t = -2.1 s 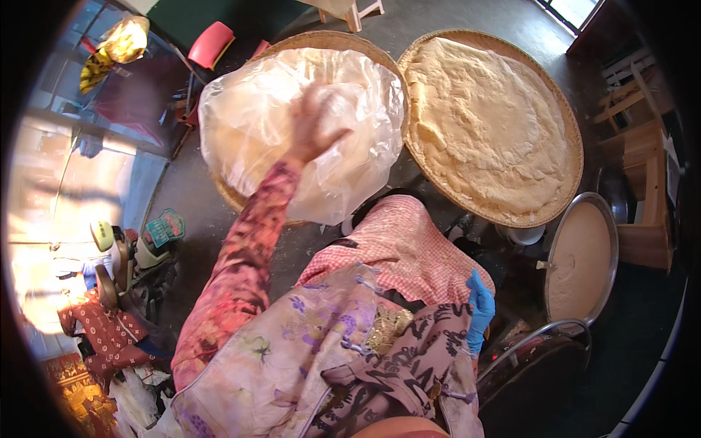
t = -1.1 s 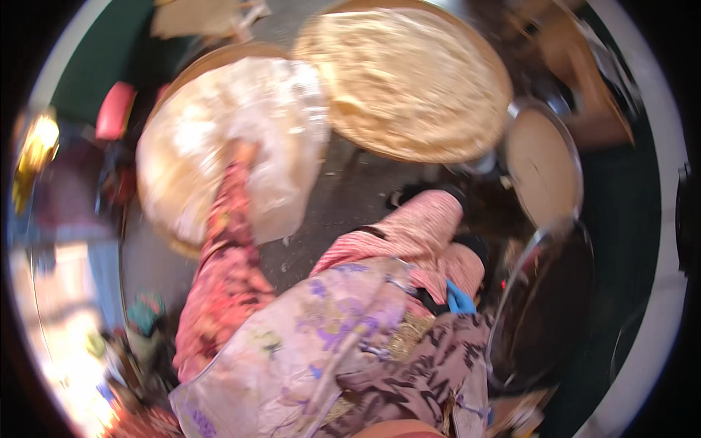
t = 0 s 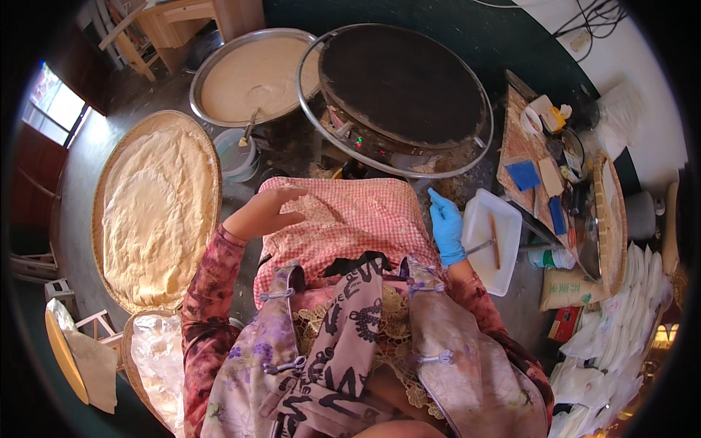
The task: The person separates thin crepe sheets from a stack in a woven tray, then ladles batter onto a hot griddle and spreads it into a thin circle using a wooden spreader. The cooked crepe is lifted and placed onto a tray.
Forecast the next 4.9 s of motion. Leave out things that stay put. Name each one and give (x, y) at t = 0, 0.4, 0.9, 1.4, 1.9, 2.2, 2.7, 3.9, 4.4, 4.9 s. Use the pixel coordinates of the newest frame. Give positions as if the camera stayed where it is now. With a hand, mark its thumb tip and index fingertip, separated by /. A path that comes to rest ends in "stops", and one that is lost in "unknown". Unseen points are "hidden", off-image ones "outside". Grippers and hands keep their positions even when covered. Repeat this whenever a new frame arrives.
metal ladle: (254, 115) (254, 115) (254, 115) (254, 115) (254, 115) (255, 118) (250, 84) (278, 113) (274, 103) (258, 88)
T-shaped wooden spreader with metal handle: (487, 243) (486, 243) (487, 254) (489, 249) (506, 248) (510, 253) (503, 258) (513, 254) (530, 267) (513, 257)
left hand: (300, 217)/(303, 192) (355, 202)/(348, 197) (371, 268)/(360, 266) (374, 246)/(365, 245) (307, 135)/(308, 130) (259, 142)/(250, 139) (242, 101)/(239, 104) (274, 122)/(279, 124) (262, 115)/(273, 111) (247, 95)/(259, 92)
right hand: (434, 207)/(433, 192) (477, 244)/(484, 245) (470, 266)/(471, 270) (476, 255)/(469, 261) (485, 253)/(484, 258) (490, 258)/(488, 262) (495, 257)/(491, 260) (509, 255)/(501, 257) (513, 262)/(504, 264) (507, 253)/(497, 253)

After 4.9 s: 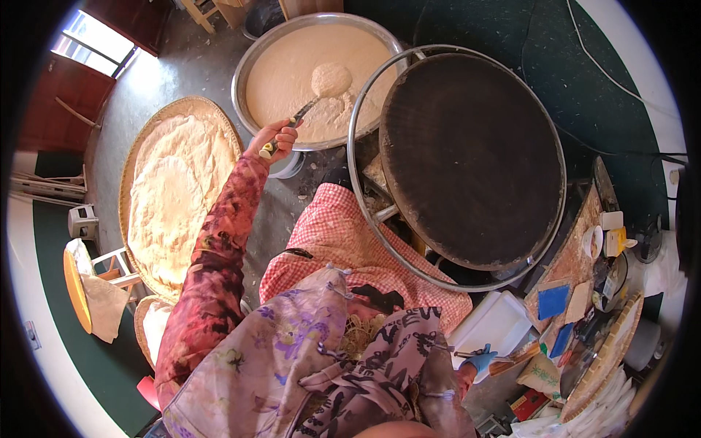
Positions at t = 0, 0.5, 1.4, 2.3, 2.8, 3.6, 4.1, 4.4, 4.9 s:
metal ladle: (305, 109) (360, 84) (409, 94) (309, 135) (304, 141) stops
T-shaped wooden spreader with metal handle: (502, 358) (512, 359) (502, 108) (451, 106) (437, 128) (443, 140) (443, 158) (442, 141) (437, 152)
left hand: (287, 120)/(302, 120) (335, 103)/(351, 108) (385, 126)/(396, 124) (304, 169)/(300, 162) (374, 209)/(374, 209) (364, 171)/(364, 178) (370, 197)/(372, 202) (363, 169)/(363, 180) (373, 204)/(374, 211)
right hand: (499, 352)/(492, 345) (505, 352)/(500, 345) (493, 127)/(505, 110) (451, 128)/(455, 105) (441, 161)/(442, 133) (447, 178)/(450, 149) (446, 200)/(447, 167) (449, 183)/(450, 147) (442, 191)/(444, 159)

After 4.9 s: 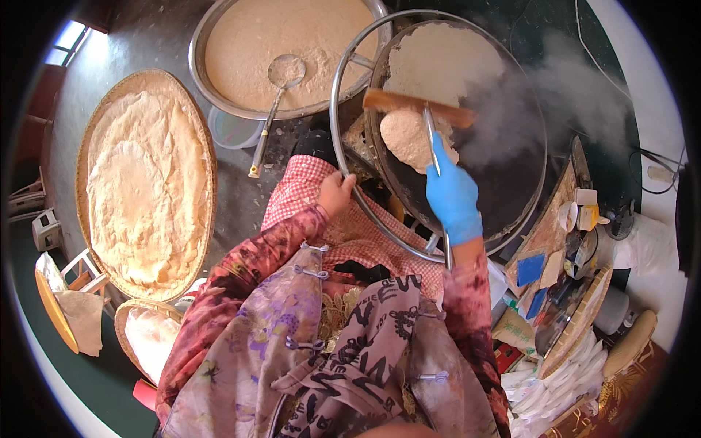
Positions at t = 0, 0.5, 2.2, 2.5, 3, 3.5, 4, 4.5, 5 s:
T-shaped wooden spreader with metal handle: (429, 125) (444, 152) (452, 160) (440, 142) (450, 156) (450, 129) (436, 104) (431, 111) (437, 121)
left hand: (352, 176)/(352, 182) (344, 150)/(343, 153) (340, 158)/(346, 169) (349, 167)/(353, 175) (348, 169)/(351, 177) (343, 142)/(345, 152) (354, 181)/(354, 186) (337, 138)/(340, 143) (349, 169)/(351, 176)
right hand: (434, 166)/(437, 133) (448, 198)/(452, 161) (455, 195)/(456, 156) (447, 182)/(445, 145) (453, 187)/(456, 151) (451, 171)/(454, 133) (440, 147)/(444, 111) (441, 158)/(443, 120) (444, 160)/(446, 125)

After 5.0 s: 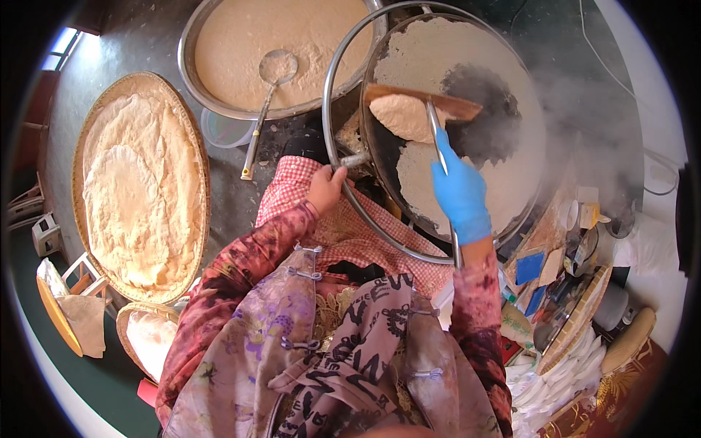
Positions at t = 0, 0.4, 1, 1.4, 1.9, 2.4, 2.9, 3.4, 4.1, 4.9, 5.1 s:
T-shaped wooden spreader with metal handle: (434, 119) (405, 70) (471, 76) (485, 93) (482, 112) (483, 141) (487, 142) (481, 119) (483, 143) (446, 181) (465, 166)
left hand: (344, 168)/(345, 175) (339, 152)/(339, 158) (324, 118)/(327, 125) (328, 153)/(335, 160) (331, 164)/(334, 172) (325, 125)/(325, 134) (326, 145)/(328, 151) (333, 181)/(339, 186) (309, 142)/(314, 148) (349, 189)/(352, 197) (352, 195)/(353, 198)
right hand: (441, 161)/(443, 124) (442, 108)/(435, 81) (496, 118)/(489, 96) (502, 137)/(500, 114) (494, 153)/(495, 134) (494, 177)/(494, 155) (495, 170)/(495, 147) (497, 163)/(496, 139) (502, 175)/(499, 152) (446, 228)/(455, 200) (458, 223)/(471, 200)

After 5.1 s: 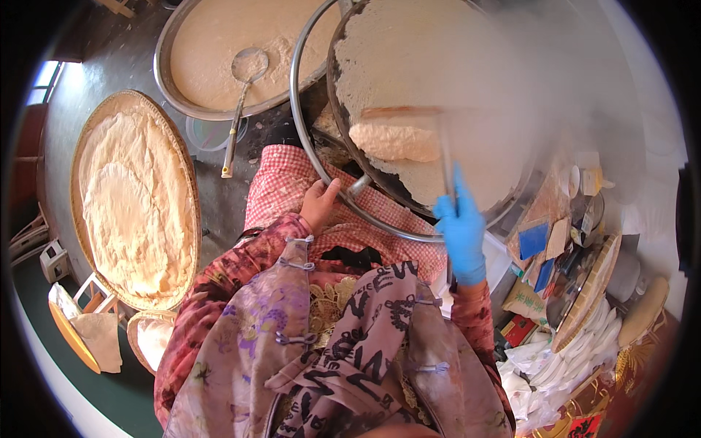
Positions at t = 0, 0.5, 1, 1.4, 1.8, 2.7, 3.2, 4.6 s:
T-shaped wooden spreader with metal handle: (446, 137) (386, 94) (467, 65) (440, 126) (438, 168) (329, 122) (369, 130) (405, 121)
large blue plastic scraper: (532, 241) (532, 241) (532, 241) (532, 241) (532, 241) (500, 227) (475, 217) (506, 185)
left hand: (335, 181)/(338, 184) (320, 160)/(325, 165) (313, 141)/(319, 147) (338, 188)/(331, 206) (434, 222)/(434, 217) (339, 193)/(353, 178) (330, 158)/(354, 190) (362, 157)/(380, 185)
right hand: (446, 198)/(457, 171) (426, 116)/(421, 107) (472, 103)/(467, 102) (454, 176)/(455, 159) (435, 230)/(453, 208) (517, 243)/(521, 240) (485, 230)/(479, 215) (513, 207)/(514, 192)

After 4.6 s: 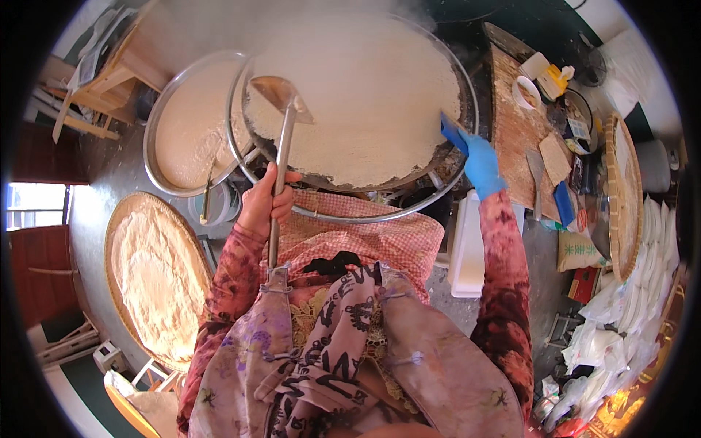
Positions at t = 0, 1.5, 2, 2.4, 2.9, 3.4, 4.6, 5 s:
T-shaped wooden spreader with metal handle: (288, 124) (269, 89) (257, 105) (258, 107) (256, 107) (251, 113) (281, 141) (272, 136)
large blue plastic scraper: (452, 132) (407, 94) (398, 85) (385, 118) (459, 99) (434, 166) (357, 176) (437, 170)
left hand: (270, 163)/(298, 180) (255, 132)/(286, 133) (246, 150)/(276, 148) (245, 152)/(274, 151) (252, 155)/(275, 153) (250, 158)/(273, 157) (264, 184)/(294, 198) (263, 183)/(287, 192)
right hand: (470, 148)/(462, 134) (423, 104)/(411, 91) (415, 98)/(413, 93) (409, 131)/(401, 117) (476, 111)/(467, 100) (461, 178)/(445, 163) (381, 173)/(372, 166) (447, 182)/(440, 170)

